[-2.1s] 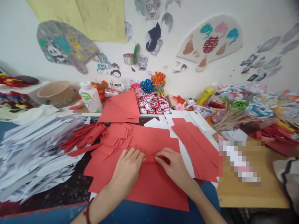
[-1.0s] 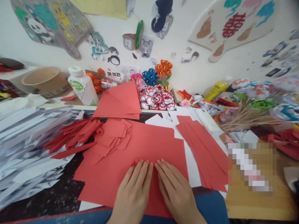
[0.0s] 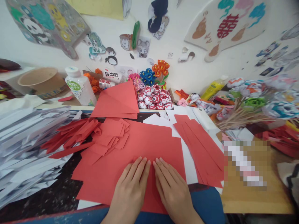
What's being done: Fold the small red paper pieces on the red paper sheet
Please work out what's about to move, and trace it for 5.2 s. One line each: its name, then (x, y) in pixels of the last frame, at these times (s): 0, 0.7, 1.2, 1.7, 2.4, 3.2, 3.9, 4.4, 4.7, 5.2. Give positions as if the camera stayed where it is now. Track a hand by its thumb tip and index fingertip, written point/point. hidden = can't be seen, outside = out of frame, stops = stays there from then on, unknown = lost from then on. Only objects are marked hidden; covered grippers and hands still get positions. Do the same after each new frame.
small red paper piece: (152, 163) (151, 165) (140, 163) (149, 165) (155, 145) (149, 159) (150, 163) (148, 163) stops
left hand: (141, 177)/(150, 164) (144, 175)/(151, 166) (124, 178)/(134, 167) (135, 176)/(143, 167) (148, 147)/(147, 155) (145, 142)/(138, 147) (144, 149)/(144, 152) (145, 149)/(147, 151) (144, 149)/(144, 153) (146, 150)/(148, 152)
right hand: (161, 174)/(154, 165) (158, 173)/(152, 163) (153, 175)/(147, 166) (162, 174)/(156, 165) (159, 152)/(149, 140) (151, 152)/(158, 163) (155, 146)/(154, 149) (155, 149)/(151, 150) (155, 149)/(151, 153) (153, 150)/(147, 154)

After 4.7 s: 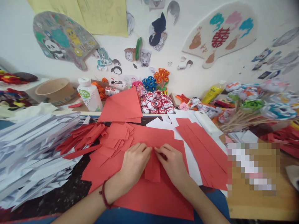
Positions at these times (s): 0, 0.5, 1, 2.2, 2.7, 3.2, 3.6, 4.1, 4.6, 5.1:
left hand: (148, 151)/(148, 155) (150, 151)/(152, 154) (150, 151)/(150, 156) (151, 154)/(150, 153) (150, 154)/(145, 159) (151, 152)/(150, 151) (149, 158)/(150, 157) (150, 161)/(149, 159) (150, 160)/(149, 161) (152, 152)/(149, 154)
right hand: (159, 151)/(155, 155) (157, 151)/(152, 156) (159, 152)/(152, 155) (158, 153)/(153, 157) (158, 154)/(152, 156) (158, 154)/(153, 157) (158, 154)/(152, 155) (156, 153)/(153, 150) (163, 162)/(158, 154) (162, 156)/(159, 158)

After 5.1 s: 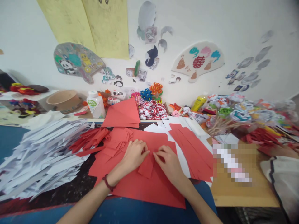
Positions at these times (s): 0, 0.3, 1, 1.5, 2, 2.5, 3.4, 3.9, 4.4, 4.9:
small red paper piece: (147, 164) (145, 161) (154, 150) (150, 160) (151, 161) stops
left hand: (149, 151)/(146, 152) (150, 148)/(149, 151) (148, 146)/(143, 148) (148, 149)/(148, 148) (147, 149)/(148, 152) (151, 153)/(154, 152) (149, 153)/(154, 149) (147, 156)/(155, 150) (146, 155)/(153, 150) (146, 155)/(152, 145)
right hand: (156, 153)/(154, 156) (154, 150)/(155, 154) (164, 148)/(163, 153) (153, 148)/(155, 152) (154, 150)/(157, 156) (157, 150)/(159, 152) (156, 152)/(152, 150) (159, 152)/(155, 154) (156, 151)/(159, 154) (157, 152)/(155, 155)

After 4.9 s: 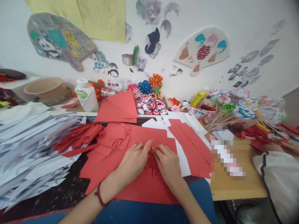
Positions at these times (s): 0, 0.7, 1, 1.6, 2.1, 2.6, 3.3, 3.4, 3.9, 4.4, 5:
small red paper piece: (152, 161) (153, 161) (153, 162) (153, 161) (153, 161) (154, 147) (150, 152) stops
left hand: (145, 153)/(152, 142) (145, 153)/(153, 141) (143, 155)/(155, 143) (146, 154)/(153, 144) (148, 151)/(150, 140) (149, 147)/(145, 146) (144, 150)/(146, 146) (145, 150)/(146, 145) (145, 146)/(149, 147) (144, 153)/(150, 149) (146, 155)/(148, 152)
right hand: (157, 149)/(155, 153) (157, 153)/(151, 151) (157, 155)/(152, 151) (163, 161)/(157, 155) (156, 151)/(157, 151) (159, 144)/(161, 144) (155, 152)/(157, 150) (155, 151)/(158, 150) (157, 148)/(154, 147) (158, 150)/(152, 149) (156, 152)/(153, 155)

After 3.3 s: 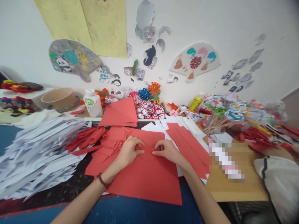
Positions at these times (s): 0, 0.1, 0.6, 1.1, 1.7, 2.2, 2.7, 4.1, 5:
left hand: (143, 152)/(144, 147) (143, 151)/(145, 147) (143, 147)/(147, 148) (143, 154)/(148, 150) (144, 155)/(146, 153) (141, 157)/(148, 151) (141, 157)/(144, 151) (140, 153)/(141, 150) (143, 150)/(144, 149)
right hand: (153, 153)/(155, 151) (153, 152)/(155, 151) (154, 149)/(151, 148) (155, 151)/(150, 150) (153, 152)/(151, 156) (162, 156)/(150, 151) (155, 161)/(153, 150) (156, 154)/(157, 151) (156, 154)/(154, 151)

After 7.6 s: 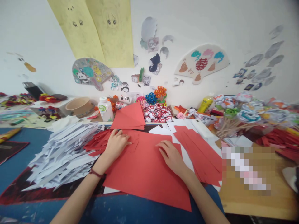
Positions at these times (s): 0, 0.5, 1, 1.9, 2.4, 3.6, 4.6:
small red paper piece: (118, 150) (97, 147) stops
small red paper piece: (127, 142) (150, 150) (157, 157) (157, 161) (157, 158) (154, 155) (157, 159)
left hand: (131, 141)/(130, 139) (145, 156)/(151, 152) (154, 164)/(156, 159) (154, 163)/(155, 163) (151, 162)/(151, 162) (150, 168)/(157, 162) (148, 156)/(151, 159)
right hand: (162, 148)/(156, 146) (162, 145)/(158, 148) (162, 157)/(161, 150) (160, 163)/(156, 157) (166, 160)/(161, 161) (166, 156)/(165, 159) (165, 161)/(164, 163)

